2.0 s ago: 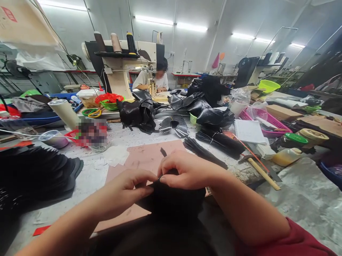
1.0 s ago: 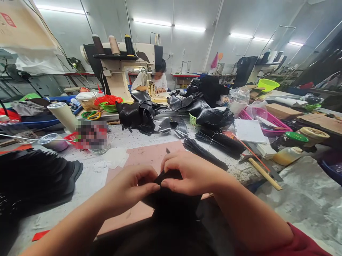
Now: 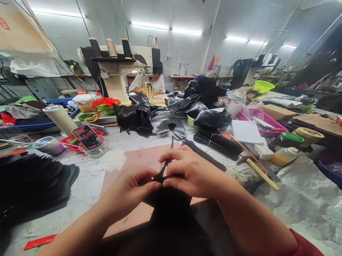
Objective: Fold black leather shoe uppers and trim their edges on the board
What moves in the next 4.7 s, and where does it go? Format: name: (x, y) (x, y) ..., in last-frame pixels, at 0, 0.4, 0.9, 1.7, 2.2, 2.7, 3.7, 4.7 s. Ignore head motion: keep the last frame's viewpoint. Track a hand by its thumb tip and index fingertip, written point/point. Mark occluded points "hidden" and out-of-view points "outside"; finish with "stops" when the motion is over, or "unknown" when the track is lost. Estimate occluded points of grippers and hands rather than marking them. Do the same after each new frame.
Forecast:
black leather shoe upper: (170, 203) (169, 203) (166, 208) (165, 212) (166, 213) (168, 212) (167, 202) (169, 204)
black leather strip: (163, 169) (162, 168) (164, 163) (166, 166) (167, 165) (167, 161) (165, 164) (164, 167)
left hand: (162, 184)/(164, 187) (161, 183)/(162, 177) (158, 184)/(161, 178) (160, 188)/(166, 186) (163, 188)/(167, 191) (163, 183)/(163, 188) (163, 178)/(162, 185) (161, 177)/(162, 183)

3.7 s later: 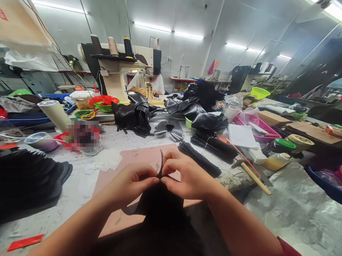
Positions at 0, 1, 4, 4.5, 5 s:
black leather shoe upper: (161, 203) (163, 207) (146, 120) (137, 106) (138, 107)
black leather shoe upper: hidden hidden hidden (120, 189) (134, 194)
right hand: (166, 180)/(165, 180) (161, 176)/(165, 178) (152, 118)/(151, 120) (129, 110)/(121, 103) (210, 153)/(205, 150)

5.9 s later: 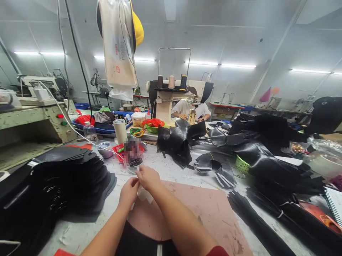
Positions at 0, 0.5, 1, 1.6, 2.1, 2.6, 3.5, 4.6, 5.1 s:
black leather shoe upper: (154, 247) (154, 247) (154, 247) (154, 247) (154, 247) (154, 247) (154, 247) outside outside
white reinforcement patch: hidden (166, 186) (224, 221) (227, 238) outside (217, 244) (215, 236) (201, 250) (201, 250)
stack of white patches: (143, 192) (147, 185) (151, 183) (151, 183) (151, 183) (151, 183) (151, 183) (151, 183) (132, 202)
left hand: (141, 180)/(142, 182) (138, 178)/(139, 181) (197, 197)/(190, 194) (205, 233)/(199, 228) (198, 245)/(192, 236) (189, 228)/(186, 225) (190, 226)/(186, 225) outside (133, 198)/(135, 199)
right hand: (138, 172)/(138, 172) (173, 188)/(173, 179) (225, 216)/(218, 209) (231, 237)/(221, 245) outside/(220, 255) (217, 244)/(210, 241) (228, 243)/(221, 237) (180, 214)/(181, 207) unknown

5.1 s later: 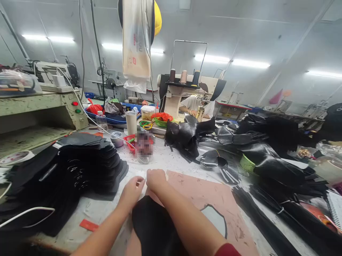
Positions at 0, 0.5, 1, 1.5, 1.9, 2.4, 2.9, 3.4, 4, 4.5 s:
black leather shoe upper: (171, 228) (171, 228) (171, 228) (171, 228) (171, 228) (171, 228) (171, 228) (179, 236) (195, 242) (195, 242)
white reinforcement patch: hidden (163, 172) (199, 176) (188, 199) (136, 185) (142, 186) (186, 197) (203, 216) (160, 242) (165, 246)
stack of white patches: (144, 186) (158, 175) (154, 171) (164, 168) (172, 165) (166, 170) (157, 178) stops
left hand: (146, 182)/(148, 184) (154, 171)/(153, 170) (151, 173)/(152, 167) (175, 191)/(176, 196) (124, 182)/(124, 182) (134, 181)/(134, 183) (133, 174)/(133, 181) (147, 230)/(152, 225) (153, 246)/(147, 254) (143, 253)/(148, 255)

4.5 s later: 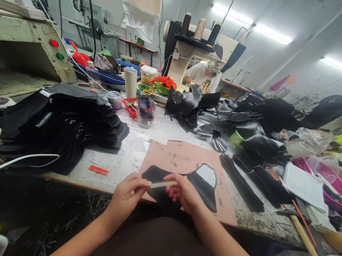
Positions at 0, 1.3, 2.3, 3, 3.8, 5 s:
black leather shoe upper: (184, 183) (184, 183) (184, 183) (177, 175) (170, 174) (170, 174)
white reinforcement patch: (162, 184) (155, 178) (154, 180) (156, 162) stops
left hand: (146, 186)/(150, 188) (144, 172)/(142, 173) (145, 172)/(147, 169) (179, 172)/(177, 174) (225, 162)/(225, 163) (233, 173)/(231, 170)
right hand: (172, 173)/(168, 180) (161, 184)/(157, 184) (160, 185)/(158, 177) (215, 184)/(212, 180) (234, 162)/(234, 161) (245, 168)/(249, 170)

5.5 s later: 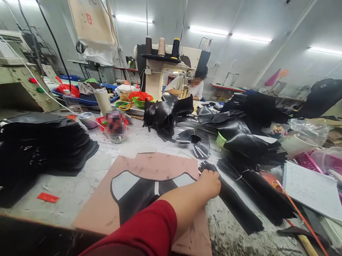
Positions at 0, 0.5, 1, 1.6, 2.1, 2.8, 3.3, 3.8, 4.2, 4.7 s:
black leather shoe upper: (152, 193) (152, 184) (150, 131) (188, 115) (183, 175) (183, 182) (181, 188) (182, 193) (183, 198) (183, 200)
white reinforcement patch: (183, 180) (192, 184) hidden hidden hidden hidden hidden hidden hidden hidden
white reinforcement patch: (123, 184) (127, 179) (125, 174) hidden hidden hidden hidden hidden hidden hidden
black leather strip: (248, 216) outside (148, 213) (139, 207) (139, 207) (139, 207) (139, 207) (133, 198) (135, 197) (136, 196)
black leather strip: hidden outside (143, 215) stops
left hand: (219, 188)/(218, 185) (188, 213)/(187, 196) (138, 135)/(141, 137) (166, 128)/(170, 125) unknown

